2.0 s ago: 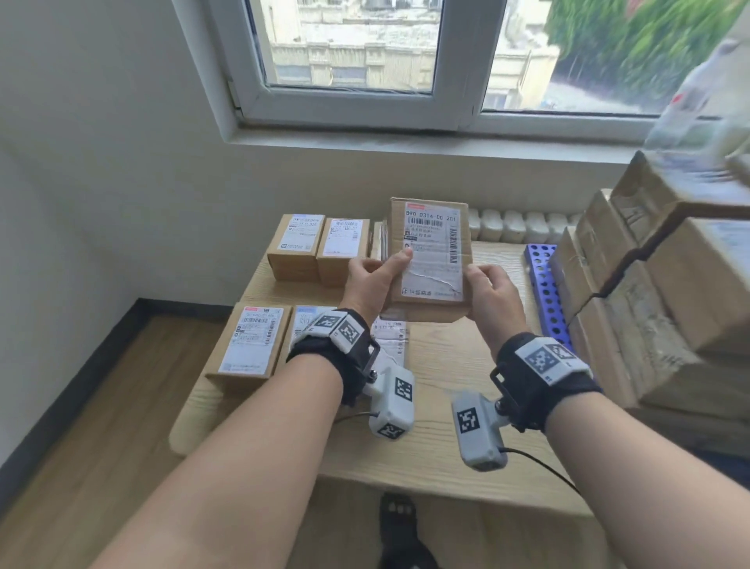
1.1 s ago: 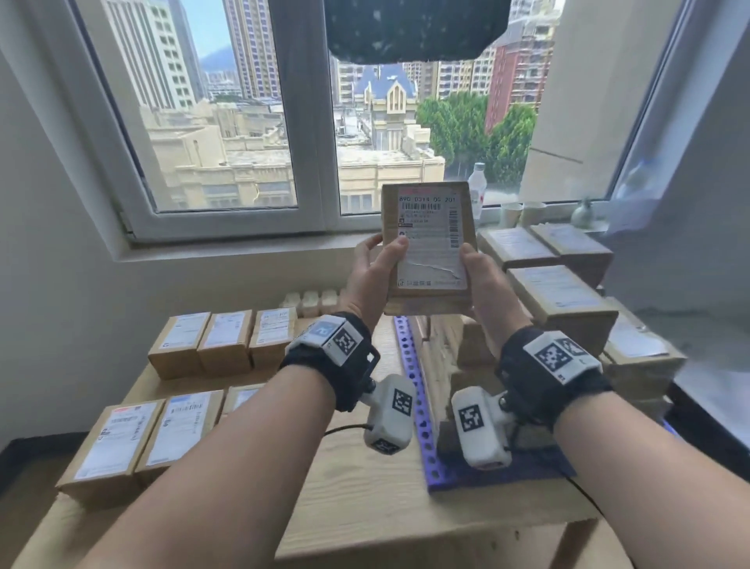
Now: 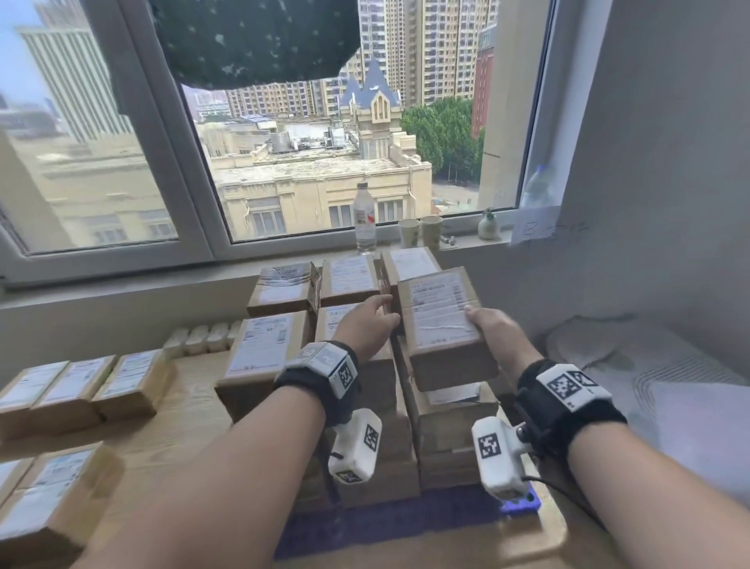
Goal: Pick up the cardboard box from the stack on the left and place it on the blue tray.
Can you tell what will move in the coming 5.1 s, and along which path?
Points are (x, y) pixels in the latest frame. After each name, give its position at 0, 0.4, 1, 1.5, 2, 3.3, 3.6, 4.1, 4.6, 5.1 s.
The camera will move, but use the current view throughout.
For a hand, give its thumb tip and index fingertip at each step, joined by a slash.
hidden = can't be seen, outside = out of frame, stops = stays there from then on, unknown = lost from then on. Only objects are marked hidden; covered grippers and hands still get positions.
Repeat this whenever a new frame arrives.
cardboard box with creased, red-marked label: (443, 326) (430, 341) (429, 342) (431, 325) stops
small cardboard box with blue-marked label: (26, 397) (26, 397) (26, 397) (26, 397) (26, 397) (26, 397) (26, 397) (26, 397) (26, 389) (3, 421)
left hand: (397, 314)/(393, 296) (396, 337)/(394, 306) (398, 331)/(388, 308) (358, 323)/(356, 299) (162, 376)/(173, 361) outside outside outside (9, 402)/(17, 408) outside
right hand: (461, 303)/(458, 314) (444, 320)/(443, 334) (447, 325)/(454, 314) (391, 316)/(395, 302) (168, 367)/(178, 353) outside outside (8, 399)/(24, 391) (1, 406)/(25, 389) outside/(4, 434)

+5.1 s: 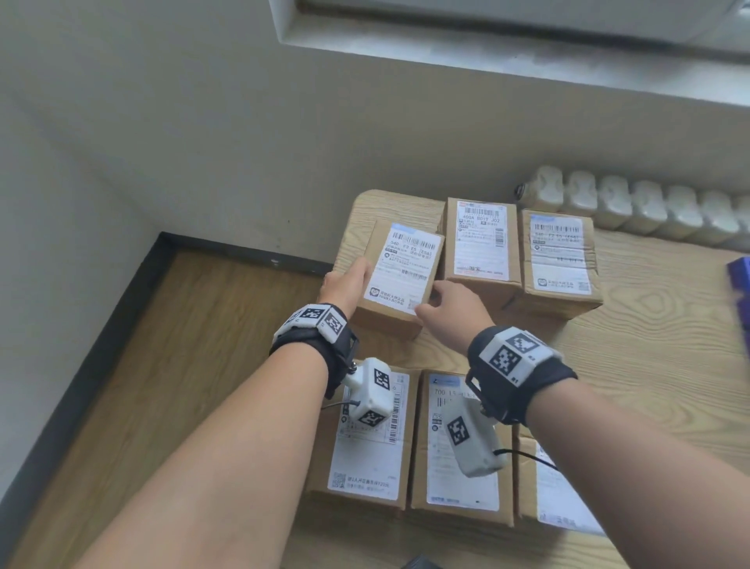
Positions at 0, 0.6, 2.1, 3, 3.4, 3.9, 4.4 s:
small cardboard box with blue-marked label: (398, 276) (407, 254) hidden outside outside outside outside
left hand: (372, 261)/(363, 279) (395, 241)/(369, 244) unknown
right hand: (419, 303)/(419, 305) (447, 270)/(452, 261) unknown

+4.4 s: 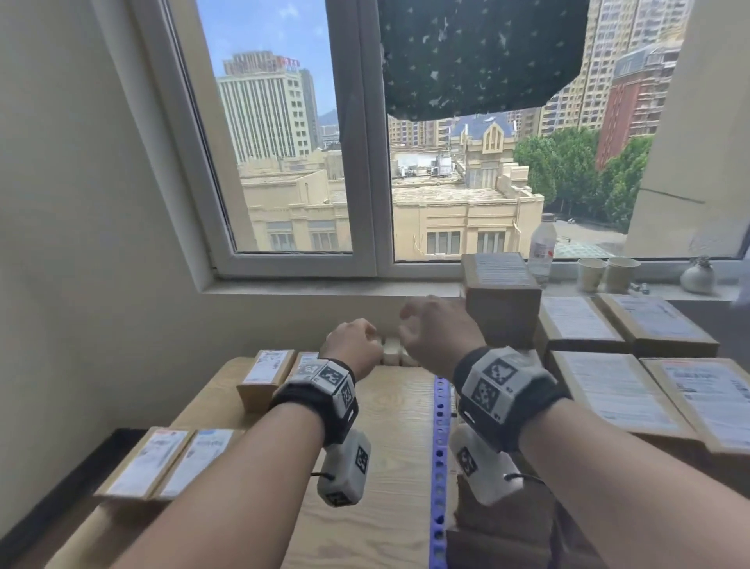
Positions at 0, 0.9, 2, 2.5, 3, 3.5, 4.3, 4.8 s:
small cardboard box with white label: (266, 377) (266, 377) (261, 368) (253, 357) (245, 355) (239, 355) (277, 383) (393, 317)
left hand: (371, 343)/(374, 332) (246, 340)/(255, 335) (257, 372)/(258, 382) (243, 354)/(240, 365) (234, 347)/(233, 363) (225, 339)/(235, 361) (261, 353)/(289, 368) (369, 278)/(389, 303)
right hand: (400, 322)/(398, 314) (265, 342)/(272, 340) (266, 375)/(271, 377) (266, 362)/(261, 363) (262, 347)/(266, 354) (247, 344)/(270, 350) (294, 383)/(323, 382) (416, 325)/(446, 312)

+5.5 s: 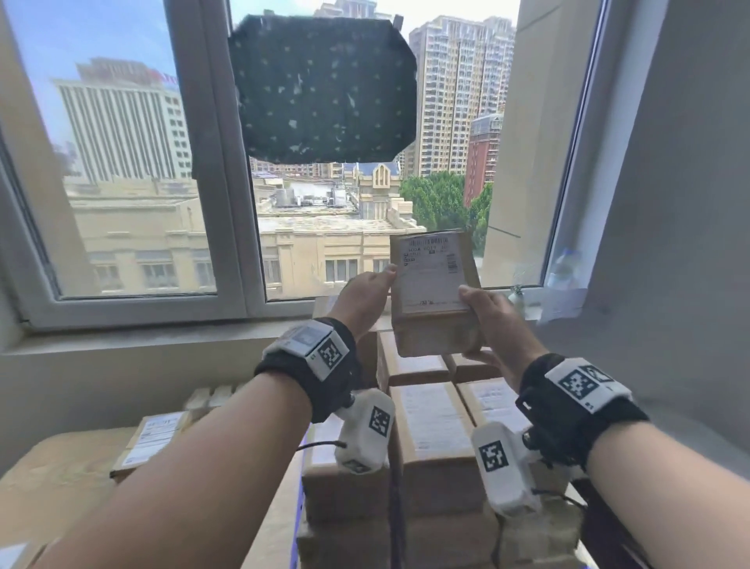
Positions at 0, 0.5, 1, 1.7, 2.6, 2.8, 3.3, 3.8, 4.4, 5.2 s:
small cardboard box with white label: (434, 291) (418, 308) (411, 321) stops
left hand: (390, 261)/(393, 285) (388, 293)/(387, 285) (391, 310)/(388, 306) (392, 310)/(387, 304) (379, 350)/(374, 339) (349, 370)/(347, 356) (187, 445)/(195, 428) (52, 537)/(74, 514) (82, 489)/(93, 472) (133, 456)/(130, 455)
right hand: (460, 287)/(460, 298) (438, 294)/(443, 308) (428, 301)/(434, 325) (433, 309)/(435, 327) (426, 349)/(423, 351) (391, 364)/(385, 367) (192, 445)/(195, 442) (85, 535)/(98, 523) (125, 494)/(141, 481) (161, 453)/(168, 453)

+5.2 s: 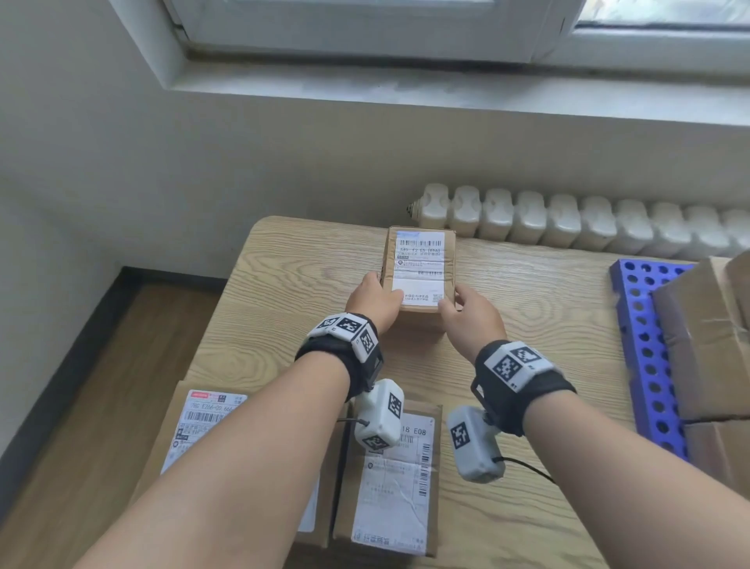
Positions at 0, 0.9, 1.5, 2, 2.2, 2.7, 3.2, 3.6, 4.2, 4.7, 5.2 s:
small taped cardboard box with wrinkled label: (420, 272) (416, 272) (427, 361) outside hidden hidden hidden hidden outside outside outside
left hand: (398, 290)/(382, 279) (401, 299)/(386, 293) (419, 374)/(379, 369) outside/(707, 537) unknown
right hand: (443, 299)/(441, 295) (450, 310)/(457, 298) (475, 428)/(484, 424) outside unknown

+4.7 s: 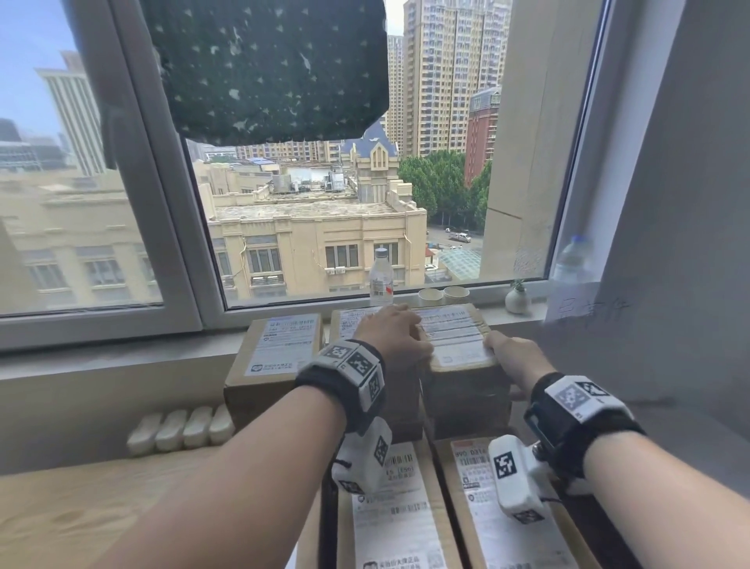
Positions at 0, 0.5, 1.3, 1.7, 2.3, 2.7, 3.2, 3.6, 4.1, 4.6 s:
left hand: (429, 345)/(420, 322) (424, 329)/(411, 317) (236, 472)/(236, 425) outside outside outside outside outside outside outside
right hand: (478, 330)/(481, 356) (481, 328)/(490, 312) (287, 455)/(290, 427) outside outside outside outside outside outside outside

